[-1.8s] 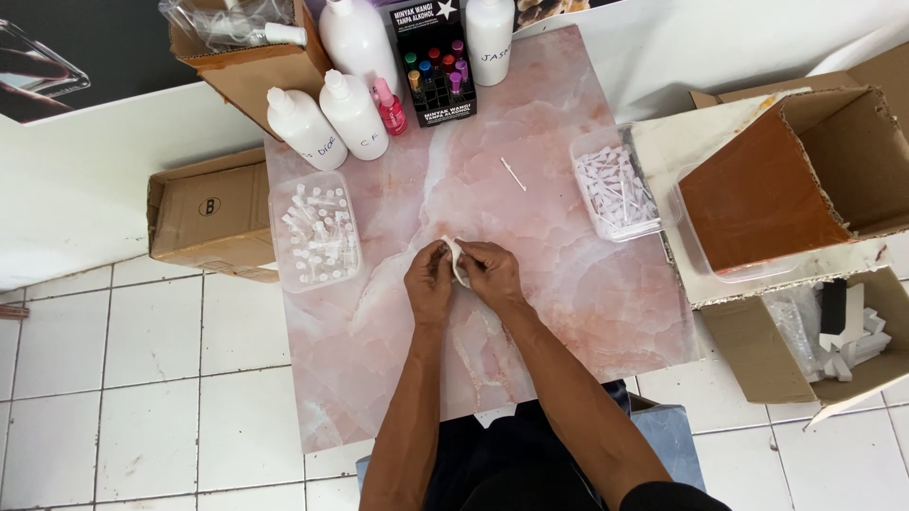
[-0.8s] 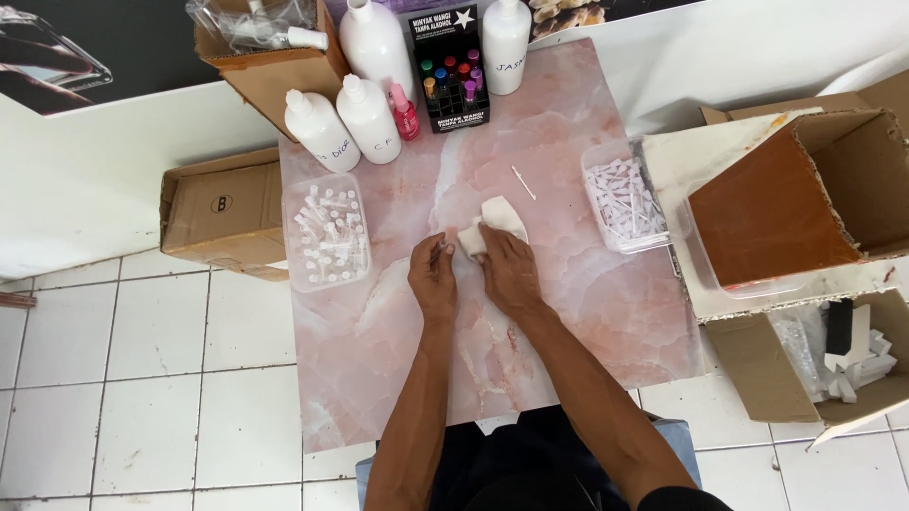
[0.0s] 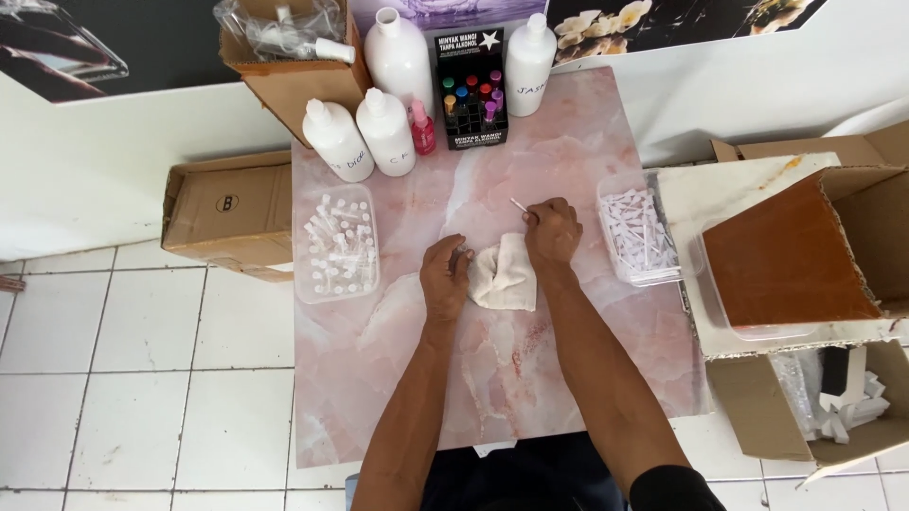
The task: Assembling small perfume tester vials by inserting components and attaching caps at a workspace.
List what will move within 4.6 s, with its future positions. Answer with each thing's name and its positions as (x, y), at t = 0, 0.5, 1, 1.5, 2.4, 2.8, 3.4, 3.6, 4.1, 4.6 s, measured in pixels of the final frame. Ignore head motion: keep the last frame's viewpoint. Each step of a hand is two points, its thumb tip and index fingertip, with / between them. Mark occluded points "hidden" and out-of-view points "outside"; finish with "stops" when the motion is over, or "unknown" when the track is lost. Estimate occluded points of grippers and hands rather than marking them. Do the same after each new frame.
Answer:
small clear tester vial: (459, 255) (461, 251) (464, 264) (449, 282) (447, 281) (447, 281) (448, 281) (448, 282) (447, 283) (443, 261)
thin white applicator stick: (523, 209) (482, 250) (478, 262) (464, 283) (469, 285) (469, 286) (468, 284) (467, 285) (463, 285) (459, 261)
left hand: (469, 252)/(463, 239) (460, 254)/(465, 237) (472, 272)/(468, 252) (452, 285)/(457, 272) (449, 276)/(451, 275) (448, 276)/(450, 275) (449, 281)/(449, 270) (453, 284)/(452, 273) (453, 286)/(452, 274) (446, 266)/(444, 255)
right hand: (526, 215)/(529, 212) (491, 250)/(491, 252) (483, 262)/(481, 260) (483, 286)/(470, 280) (483, 275)/(480, 273) (481, 277)/(478, 280) (479, 280)/(473, 283) (481, 280)/(474, 284) (480, 281)/(473, 282) (477, 257)/(469, 258)

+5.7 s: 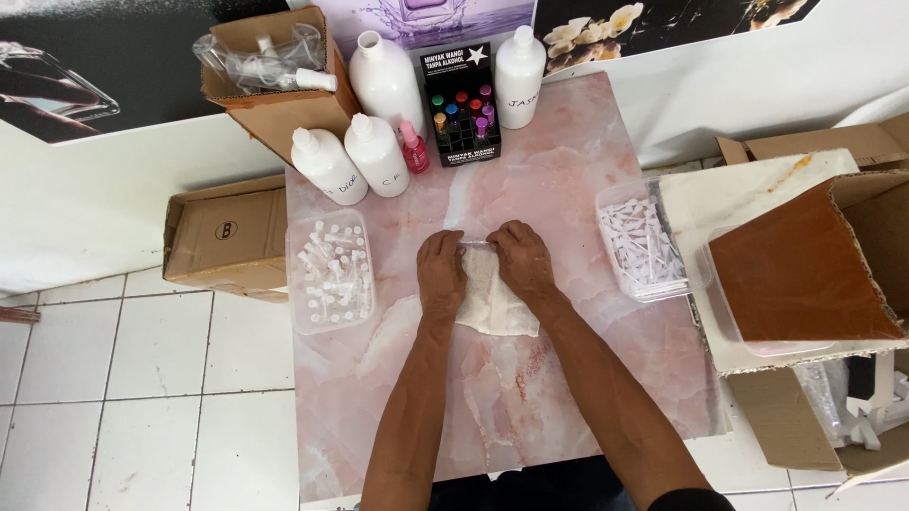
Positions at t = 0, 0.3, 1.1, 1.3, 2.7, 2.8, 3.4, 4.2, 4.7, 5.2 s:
small clear tester vial: (466, 243) (464, 244) (453, 277) (456, 279) (454, 284) (447, 281) (458, 283) (448, 280) stops
thin white applicator stick: (479, 243) (477, 244) (466, 281) (469, 283) (468, 286) (467, 283) (472, 285) (470, 277) (471, 286) (472, 285)
left hand: (459, 247)/(461, 233) (458, 249)/(459, 236) (452, 281)/(452, 263) (454, 277)/(456, 268) (457, 282)/(456, 271) (454, 279)/(444, 262) (462, 284)/(458, 275) (457, 283)/(449, 269) (453, 276)/(454, 275) (451, 272)/(457, 274)
right hand: (496, 239)/(490, 242) (495, 241)/(488, 241) (477, 281)/(473, 286) (476, 283)/(471, 284) (483, 282)/(475, 284) stops

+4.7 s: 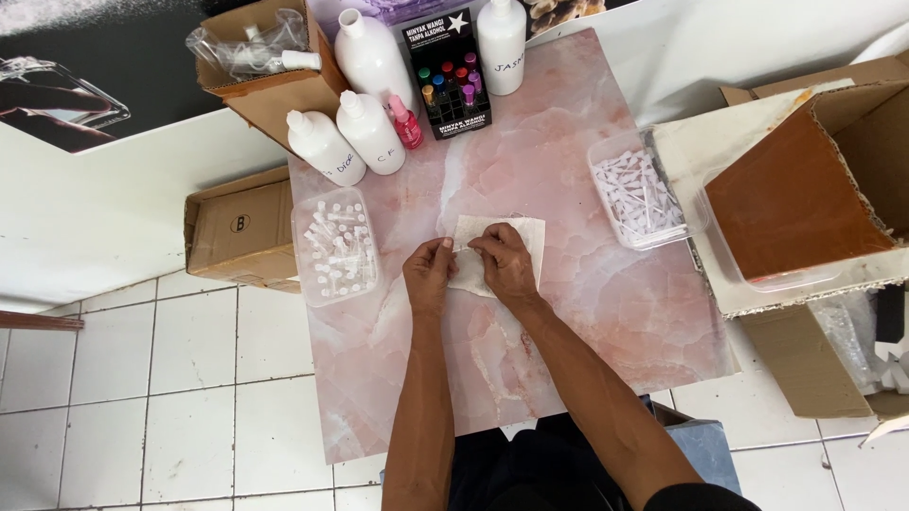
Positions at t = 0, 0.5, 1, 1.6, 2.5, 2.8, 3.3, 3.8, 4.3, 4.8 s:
thin white applicator stick: (466, 247) (467, 246) (467, 239) (468, 238) (481, 241) (484, 239) (479, 236) (473, 245) stops
left hand: (449, 240)/(450, 240) (446, 235)/(453, 238) (445, 246)/(438, 237) (433, 246)/(430, 237) (467, 241)/(468, 242) (467, 240)/(470, 244) (442, 253)/(444, 231) (438, 244)/(439, 230) (443, 243)/(442, 232) (444, 241)/(441, 238)
right hand: (480, 241)/(469, 245) (480, 242)/(472, 242) (478, 240)/(471, 238) (483, 238)/(473, 236) (486, 239)/(486, 222) (489, 237)/(494, 218) (495, 232)/(490, 233) stops

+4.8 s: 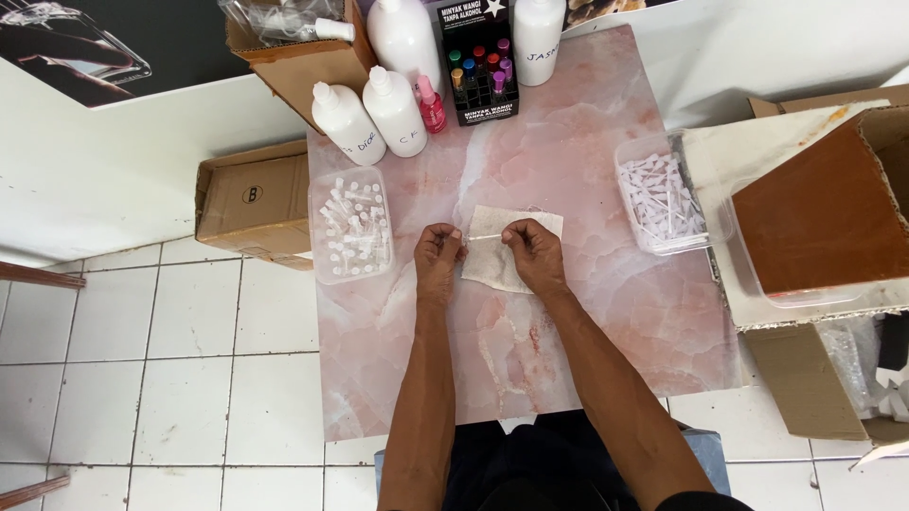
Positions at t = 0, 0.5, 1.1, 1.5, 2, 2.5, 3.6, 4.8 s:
thin white applicator stick: (487, 237) (484, 238) (482, 238) (492, 232) (516, 217) (590, 217) (579, 222) (579, 222)
left hand: (458, 231)/(454, 228) (457, 227)/(455, 230) (471, 241)/(471, 227) (481, 244)/(469, 229) (466, 236)/(459, 221) (477, 242)/(468, 233) (482, 243)/(455, 225) (640, 216)/(645, 211)
right hand: (506, 230)/(504, 235) (501, 232)/(501, 233) (495, 237)/(491, 239) (508, 228)/(502, 225) (528, 218)/(528, 214) (586, 234)/(593, 219) (525, 275)/(523, 253) (652, 195)/(661, 190)

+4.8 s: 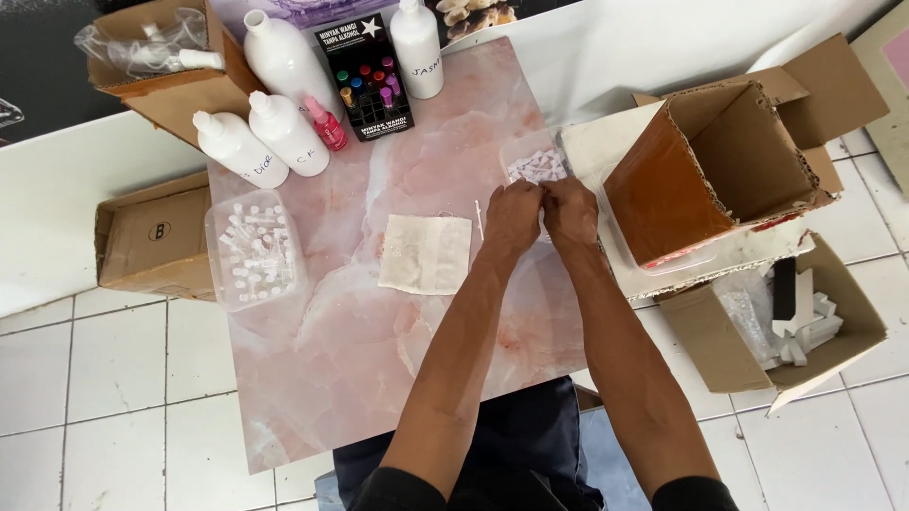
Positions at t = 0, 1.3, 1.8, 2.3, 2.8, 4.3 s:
small clear tester vial: hidden (366, 244) (391, 259) (385, 264) (385, 270) (398, 268)
small white vial cap: hidden (397, 223) (403, 238) (389, 254) hidden hidden
left hand: (534, 212)/(538, 207) (365, 242)/(373, 232) (401, 263)/(384, 245) (396, 260)/(391, 251) (393, 263)/(392, 254) (405, 268)/(399, 260)
right hand: (539, 192)/(547, 187) (402, 222)/(392, 213) (404, 242)/(400, 230) (393, 249)/(383, 243) (390, 258)/(379, 254) (394, 258)/(385, 259)

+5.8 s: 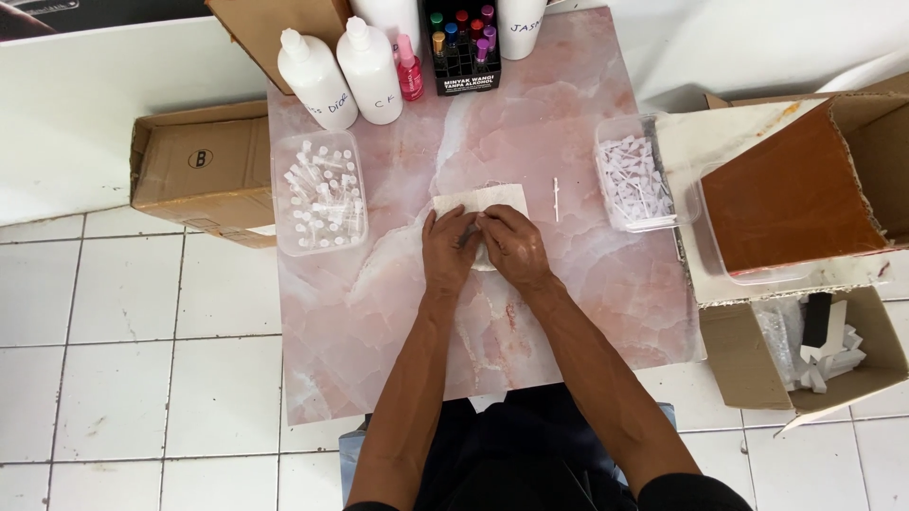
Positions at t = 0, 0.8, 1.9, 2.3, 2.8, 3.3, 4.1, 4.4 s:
small clear tester vial: (470, 230) (469, 232) (469, 218) (481, 218) (473, 225) (452, 226) (427, 227) (438, 231)
small white vial cap: hidden hidden (463, 212) (492, 218) (488, 221) hidden hidden hidden
left hand: (483, 231)/(479, 216) (483, 233)/(481, 217) (475, 227)/(459, 201) (470, 226)/(466, 208) (473, 226)/(473, 217) (457, 221)/(457, 214) (417, 228)/(426, 217) (436, 236)/(434, 221)
right hand: (479, 220)/(475, 219) (479, 218)/(476, 222) (482, 230)/(478, 213) (499, 224)/(494, 209) (492, 224)/(490, 205) (491, 226)/(491, 205) (456, 256)/(456, 252) (481, 227)/(478, 225)

